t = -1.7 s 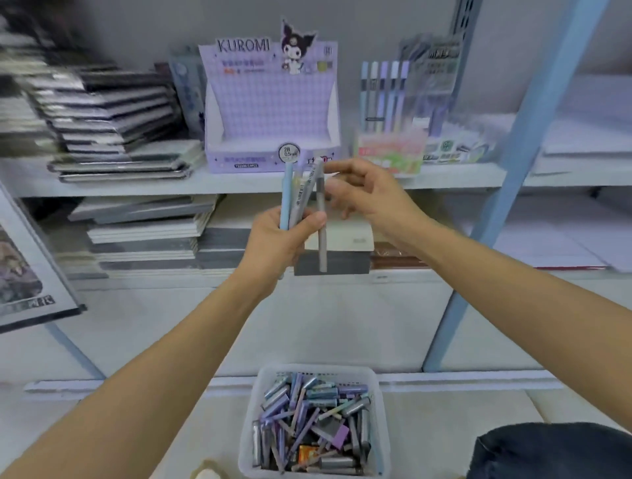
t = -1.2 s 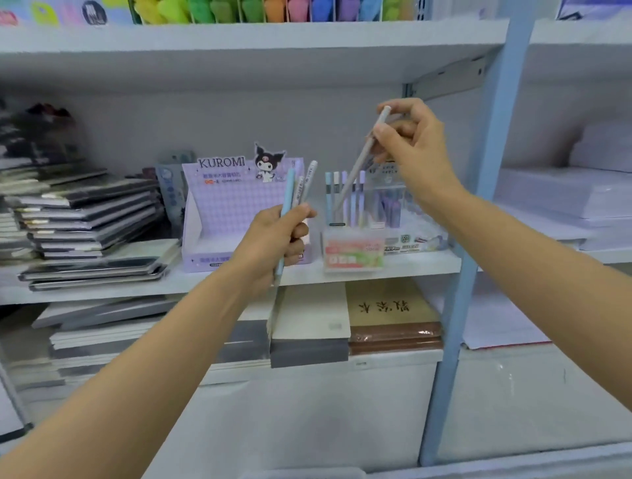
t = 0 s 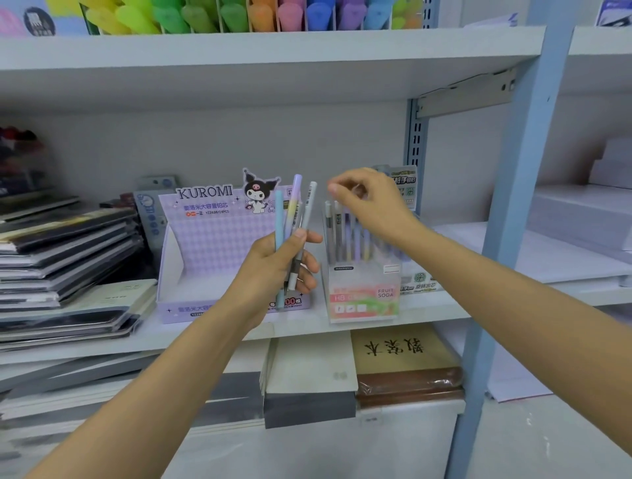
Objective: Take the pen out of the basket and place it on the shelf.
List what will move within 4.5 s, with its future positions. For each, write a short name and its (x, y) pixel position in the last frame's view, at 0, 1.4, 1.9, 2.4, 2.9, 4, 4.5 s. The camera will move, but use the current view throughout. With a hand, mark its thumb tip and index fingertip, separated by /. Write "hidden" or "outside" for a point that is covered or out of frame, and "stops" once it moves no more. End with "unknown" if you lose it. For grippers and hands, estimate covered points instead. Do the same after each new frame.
gray pen with white cap: (303, 232) (359, 205) (354, 219) (347, 235) stops
gray pen with white cap: (297, 227) (328, 187) (307, 203) (320, 212) (334, 222) (373, 204) (355, 227)
purple and yellow pen: (292, 208) (321, 163) (300, 191) (317, 191) (327, 189) (317, 192) (332, 208)
light blue pen: (279, 227) (306, 184) (284, 203) (295, 207) (305, 207) (297, 204) (304, 219)
left hand: (303, 228)/(322, 239) (349, 200)/(342, 206) (303, 215)/(319, 222) (317, 213)/(334, 219) (324, 213)/(340, 221) (312, 222)/(326, 230) (322, 231)/(335, 234)
right hand: (331, 187)/(328, 187) (343, 174)/(332, 160) (356, 190)/(350, 188) (343, 201)/(346, 196) (337, 193)/(333, 187) (370, 179)/(374, 138) (352, 211)/(357, 191)

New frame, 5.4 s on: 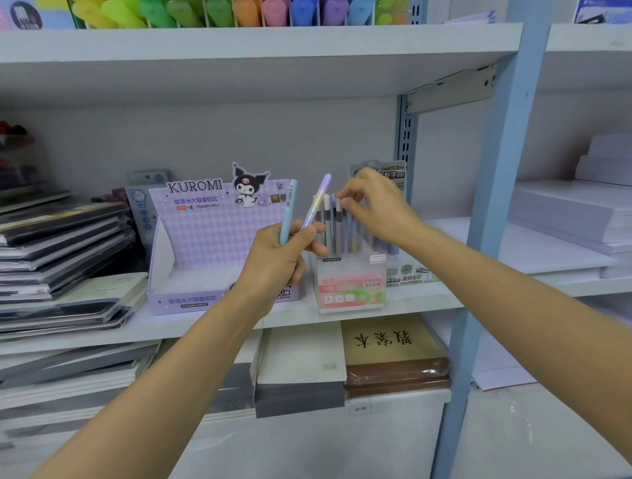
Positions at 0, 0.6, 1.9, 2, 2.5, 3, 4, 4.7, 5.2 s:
purple and yellow pen: (317, 201) (318, 205) (359, 218) (358, 218) (351, 221) stops
light blue pen: (287, 213) (259, 198) (318, 201) (319, 202) (330, 203) (326, 204) (383, 177) (360, 224) (355, 236)
left hand: (309, 225)/(322, 227) (301, 215)/(303, 216) (315, 214)/(333, 219) (317, 216)/(332, 221) (324, 221)/(326, 229) (310, 217)/(308, 211) (347, 264)/(351, 240) (336, 284)/(348, 240) (285, 344)/(294, 315)
right hand: (341, 199)/(338, 199) (365, 185)/(362, 182) (357, 196)/(358, 198) (356, 196)/(357, 192) (354, 195)/(351, 182) (373, 185)/(366, 182) (412, 140)/(403, 140) (359, 196)/(357, 190) (310, 272)/(299, 281)

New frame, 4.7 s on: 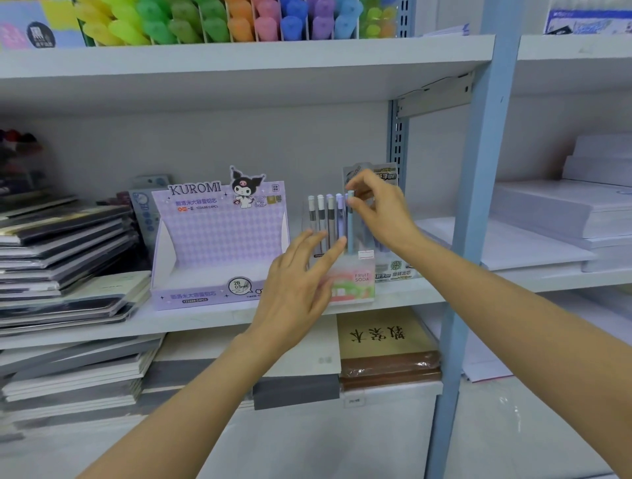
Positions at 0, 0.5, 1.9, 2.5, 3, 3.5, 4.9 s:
gray pen with white cap: hidden hidden outside outside outside outside (326, 234)
silver lead tube: hidden hidden hidden outside outside outside (392, 261)
silver lead tube: hidden hidden hidden hidden outside outside (324, 257)
left hand: (328, 279)/(339, 237) (279, 335)/(288, 307) outside outside outside outside (346, 253)/(343, 267)
right hand: (350, 196)/(348, 191) (301, 265)/(291, 273) outside outside outside outside/(250, 469) (383, 250)/(387, 234)

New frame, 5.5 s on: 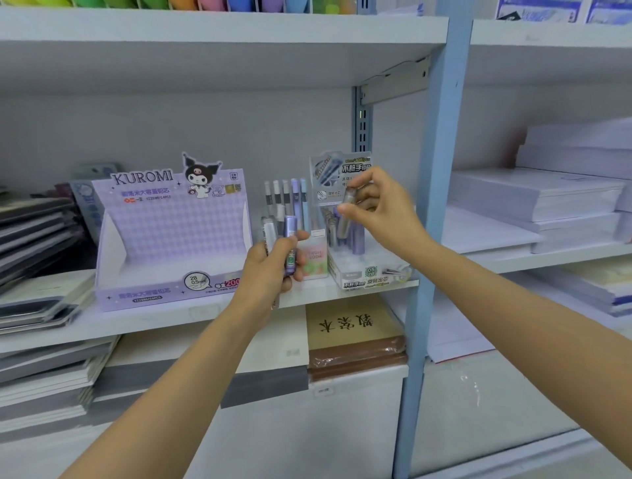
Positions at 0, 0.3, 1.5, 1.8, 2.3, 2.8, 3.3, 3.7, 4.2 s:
gray pen with white cap: (280, 221) (285, 219) (286, 226) (303, 217) (335, 213) (334, 227) (335, 235) (330, 240) (323, 247)
silver lead tube: (346, 213) (335, 232) hidden hidden hidden hidden hidden hidden hidden
purple lead tube: (290, 244) (292, 244) (320, 234) (337, 222) (358, 221) (373, 233) (364, 244) stops
silver lead tube: (271, 238) (275, 239) (276, 225) (292, 223) (322, 228) (317, 230) (321, 246) (338, 253) (356, 234)
left hand: (292, 238)/(307, 236) (296, 235)/(307, 232) (315, 220)/(309, 226) (335, 222)/(329, 221) (359, 233)/(352, 234) (330, 237)/(341, 237) (338, 243)/(343, 244) (357, 256)/(357, 250) (348, 247)/(347, 249)
right hand: (339, 205)/(352, 189) (329, 231)/(343, 215) (333, 246)/(333, 240) (337, 240)/(335, 224) (364, 207)/(353, 190) (379, 222)/(377, 213) (364, 241)/(364, 229) (347, 227)/(342, 221) (367, 215)/(361, 203)

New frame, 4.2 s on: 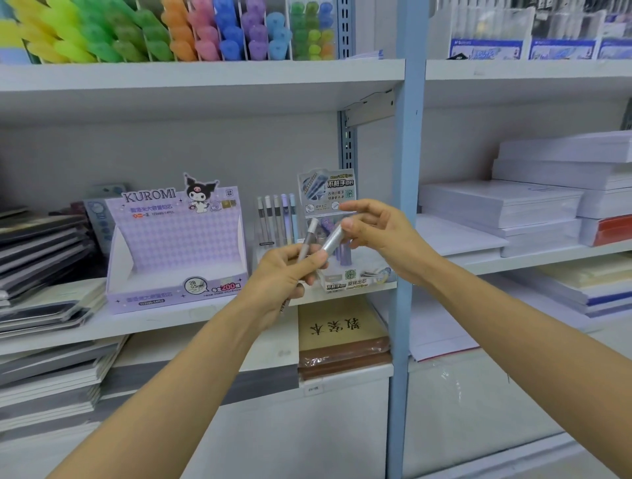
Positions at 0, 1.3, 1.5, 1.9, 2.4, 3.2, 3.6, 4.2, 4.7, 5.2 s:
gray pen with white cap: (303, 252) (289, 269) (291, 266) (306, 212) (302, 220) (293, 228) (290, 218) stops
silver lead tube: (333, 240) (323, 245) (316, 250) stops
left hand: (326, 252)/(327, 254) (296, 258)/(305, 255) (297, 258)/(305, 255) (279, 261)/(272, 228) (263, 276)/(272, 252) (263, 281)/(272, 246) (239, 308)/(240, 272) outside outside outside
right hand: (342, 224)/(338, 214) (320, 236)/(322, 238) (309, 216)/(303, 212) (335, 178)/(325, 184) (310, 194)/(304, 199) (291, 207)/(288, 199) (248, 266)/(240, 263) outside outside outside

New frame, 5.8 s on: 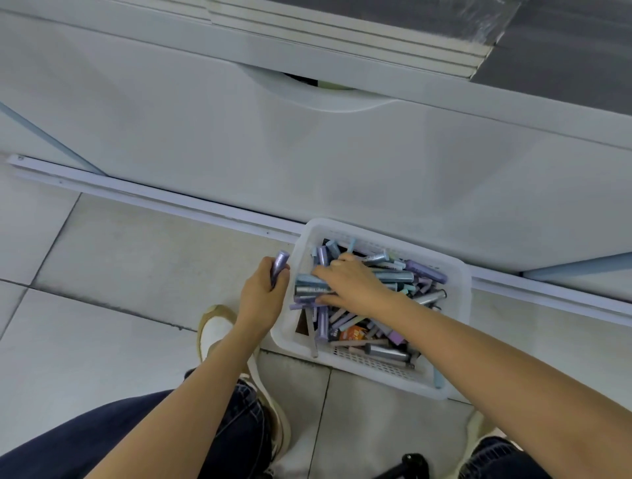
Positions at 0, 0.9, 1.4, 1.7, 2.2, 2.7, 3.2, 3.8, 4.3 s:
bunch of purple lead tubes: (278, 267) (302, 224) (450, 59) hidden hidden hidden hidden hidden hidden
blue lead tube: (312, 282) (346, 207) (620, 82) hidden hidden hidden hidden hidden hidden
silver lead tube: hidden (327, 233) (490, 136) hidden hidden hidden hidden hidden hidden
left hand: (285, 268)/(286, 272) (319, 205)/(341, 225) outside/(572, 60) unknown
right hand: (313, 296)/(315, 274) (336, 231)/(349, 224) outside/(620, 142) unknown

